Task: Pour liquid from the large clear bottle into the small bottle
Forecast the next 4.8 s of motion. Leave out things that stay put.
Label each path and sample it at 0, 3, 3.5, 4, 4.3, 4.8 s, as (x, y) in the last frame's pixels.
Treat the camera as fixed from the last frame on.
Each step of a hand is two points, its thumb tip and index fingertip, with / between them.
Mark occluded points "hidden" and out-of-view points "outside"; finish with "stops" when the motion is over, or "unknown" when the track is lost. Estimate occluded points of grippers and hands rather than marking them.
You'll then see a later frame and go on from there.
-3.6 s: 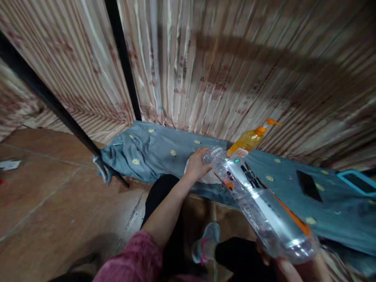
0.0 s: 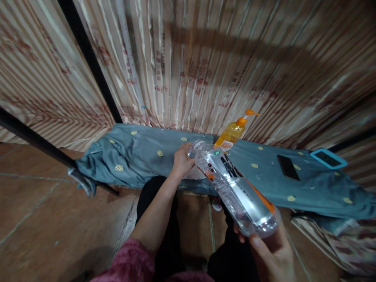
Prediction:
large clear plastic bottle with silver and orange label: (236, 192) hidden hidden (243, 194) stops

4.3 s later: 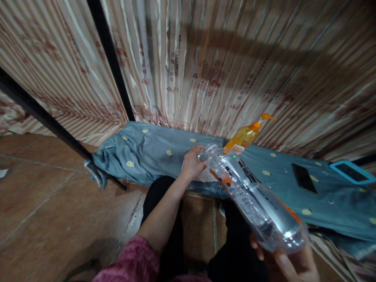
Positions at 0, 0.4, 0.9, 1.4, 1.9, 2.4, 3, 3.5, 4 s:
right hand: (277, 240)/(286, 212) (274, 239)/(288, 214) (274, 240)/(288, 214) (273, 239)/(291, 215) (272, 240)/(287, 216) (270, 242)/(284, 219) (272, 239)/(284, 222) stops

